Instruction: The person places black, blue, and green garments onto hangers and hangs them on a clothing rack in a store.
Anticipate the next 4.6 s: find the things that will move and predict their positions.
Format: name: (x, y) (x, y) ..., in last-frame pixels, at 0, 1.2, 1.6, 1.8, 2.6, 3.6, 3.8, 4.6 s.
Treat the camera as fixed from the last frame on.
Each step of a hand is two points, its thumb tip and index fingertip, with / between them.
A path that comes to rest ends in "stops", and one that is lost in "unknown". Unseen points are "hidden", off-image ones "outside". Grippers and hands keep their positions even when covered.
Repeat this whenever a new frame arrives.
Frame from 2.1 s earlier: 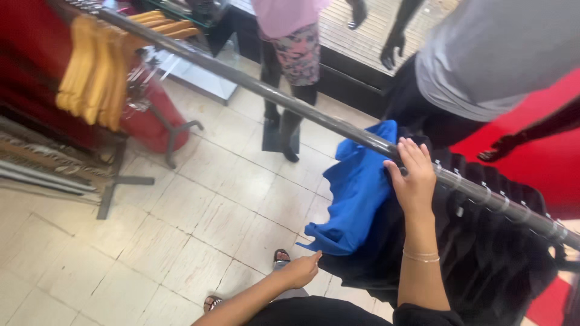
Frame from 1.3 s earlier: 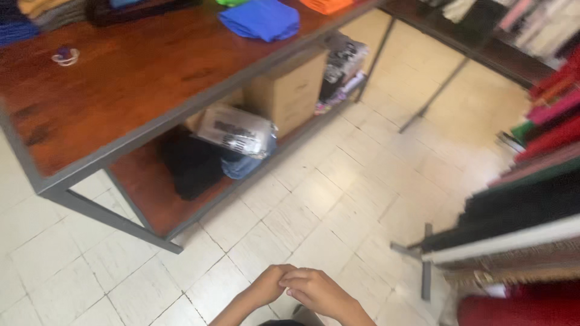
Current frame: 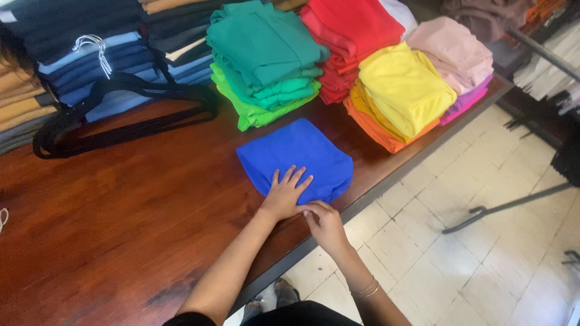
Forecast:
royal blue blazer: (295, 163) (152, 249) (169, 247) (163, 243) (210, 217) (147, 216) (140, 286) (183, 243)
left hand: (301, 209)/(309, 179) (127, 274)/(105, 253) (158, 230)/(153, 230) (11, 255)/(29, 256) (129, 244)/(127, 246) (12, 228)/(17, 226) (5, 205)/(8, 204) (160, 226)/(140, 215)
right hand: (304, 213)/(299, 210) (209, 241)/(204, 214) (220, 214)/(210, 204) (257, 196)/(243, 192) (198, 197)/(181, 179) (274, 95)/(268, 85) (362, 83)/(359, 92) (229, 176)/(223, 160)

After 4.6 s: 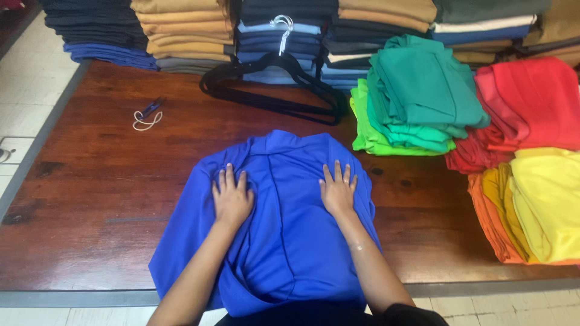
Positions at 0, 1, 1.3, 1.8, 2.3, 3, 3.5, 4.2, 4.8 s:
royal blue blazer: (272, 222) (277, 225) (271, 232) (274, 230) (276, 237) (270, 239) (272, 232) (313, 293) outside
left hand: (250, 191)/(241, 172) (201, 154)/(203, 150) (229, 198)/(227, 185) (223, 175)/(220, 173) (214, 168)/(208, 162) (206, 184)/(198, 179) (225, 198)/(219, 204) (276, 287)/(276, 261) (245, 299)/(237, 263)
right hand: (322, 183)/(325, 167) (362, 158)/(361, 156) (339, 185)/(339, 180) (329, 171)/(331, 167) (331, 179)/(339, 180) (310, 188)/(312, 188) (318, 215)/(323, 208) (440, 259)/(426, 248) (412, 250)/(420, 240)

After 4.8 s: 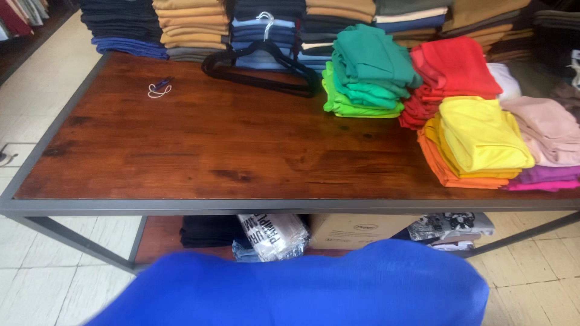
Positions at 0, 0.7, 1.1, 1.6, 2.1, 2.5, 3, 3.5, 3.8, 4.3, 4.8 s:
royal blue blazer: (299, 290) (258, 155) (255, 156) (253, 132) (254, 129) (255, 127) (248, 134) (247, 159) (248, 173) (240, 160) (234, 150)
black velvet hanger: hidden hidden hidden hidden hidden hidden (264, 49) (324, 31) (301, 81) (265, 101) (272, 91)
left hand: (242, 169)/(235, 149) (229, 103)/(219, 95) (242, 120)/(229, 108) (241, 124)/(234, 111) (242, 123)/(236, 110) (242, 123)/(236, 109) (240, 120)/(234, 109) (250, 128)/(241, 121) (231, 133)/(227, 125) (221, 94)/(227, 92) (207, 97)/(198, 90)
right hand: (367, 145)/(374, 141) (301, 105)/(312, 100) (291, 98)/(293, 92) (275, 63)/(278, 47) (276, 67)/(277, 54) (276, 69)/(274, 52) (274, 58)/(274, 42) (305, 42)/(309, 30) (285, 85)/(284, 81) (252, 104)/(252, 102) (259, 93)/(255, 90)

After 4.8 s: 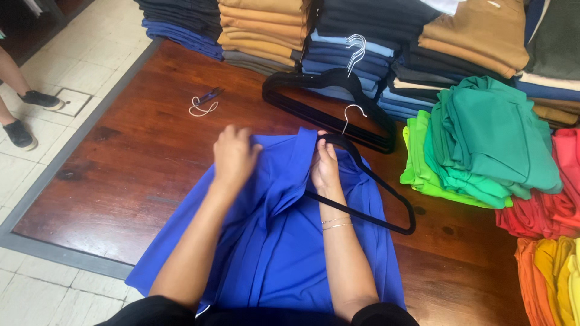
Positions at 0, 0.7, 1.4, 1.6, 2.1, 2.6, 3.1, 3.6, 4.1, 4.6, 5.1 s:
royal blue blazer: (276, 226) (276, 225) (284, 229) (280, 226) (285, 226) (282, 226) (286, 229) (281, 224) (283, 224) (290, 235) (290, 237)
black velvet hanger: (339, 140) (343, 134) (329, 116) (323, 120) (327, 139) (336, 137) (347, 136) (340, 137) (347, 148) (318, 165) (327, 167)
left hand: (259, 149)/(251, 138) (236, 140)/(232, 144) (274, 133)/(278, 120) (266, 131)/(270, 122) (266, 137)/(269, 128) (271, 134)/(271, 125) (279, 143)/(279, 133) (275, 141)/(275, 133) (273, 152)/(272, 149) (331, 146)/(331, 147) (334, 160)/(329, 170)
right hand: (323, 140)/(319, 133) (326, 133)/(323, 127) (342, 169)/(352, 161) (370, 171)/(378, 163) (412, 188)/(409, 167) (391, 183)/(386, 180) (362, 176)/(369, 175) (362, 181)/(364, 174) (345, 154)/(353, 142) (320, 171)/(327, 162) (326, 175)/(331, 170)

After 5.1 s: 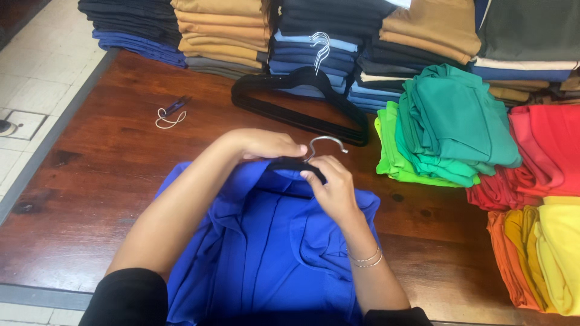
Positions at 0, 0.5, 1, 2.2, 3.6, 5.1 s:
royal blue blazer: (272, 240) (259, 230) (261, 223) (267, 222) (264, 227) (261, 225)
black velvet hanger: (301, 165) (297, 130) (284, 144) stops
purple thread snips with white cord: (176, 106) (176, 106) (176, 106) (218, 107) (300, 146) (287, 146)
left hand: (307, 157)/(304, 167) (282, 140)/(279, 133) (264, 141)/(263, 136) (219, 120)/(214, 119) (275, 151)/(274, 152) (280, 149)/(276, 150)
right hand: (301, 173)/(306, 167) (302, 134)/(304, 129) (302, 148)/(303, 143) (298, 144)/(297, 135) (302, 150)/(298, 161) (283, 157)/(283, 151)

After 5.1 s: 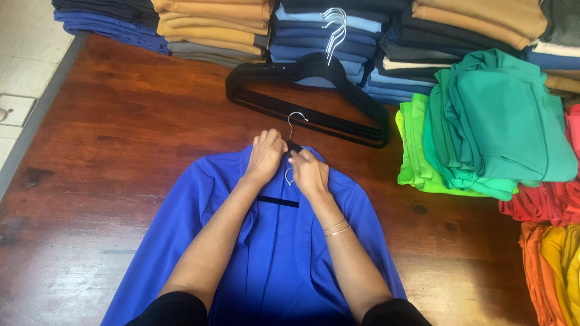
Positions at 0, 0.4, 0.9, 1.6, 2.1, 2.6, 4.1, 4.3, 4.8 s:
royal blue blazer: (267, 240) (262, 234) (258, 240) (263, 234) (262, 235) (261, 239) outside outside outside
black velvet hanger: (291, 147) (288, 146) (287, 144) (285, 141) (286, 144) (282, 141) (345, 241) outside hidden
purple thread snips with white cord: (295, 155) (309, 148) (328, 140) (298, 132) (309, 143) (201, 94) (186, 121) stops
left hand: (287, 150)/(283, 151) (241, 118)/(244, 121) (44, 194)/(19, 190) (278, 145)/(274, 147) (264, 133)/(264, 135) (202, 118)/(202, 122) (201, 227)/(205, 228) (161, 286)/(176, 279) outside
right hand: (290, 160)/(290, 152) (306, 151)/(306, 141) (322, 141)/(313, 142) (296, 134)/(291, 136) (300, 140)/(295, 135) (284, 148)/(287, 129) (372, 235)/(387, 233) (387, 325)/outside outside

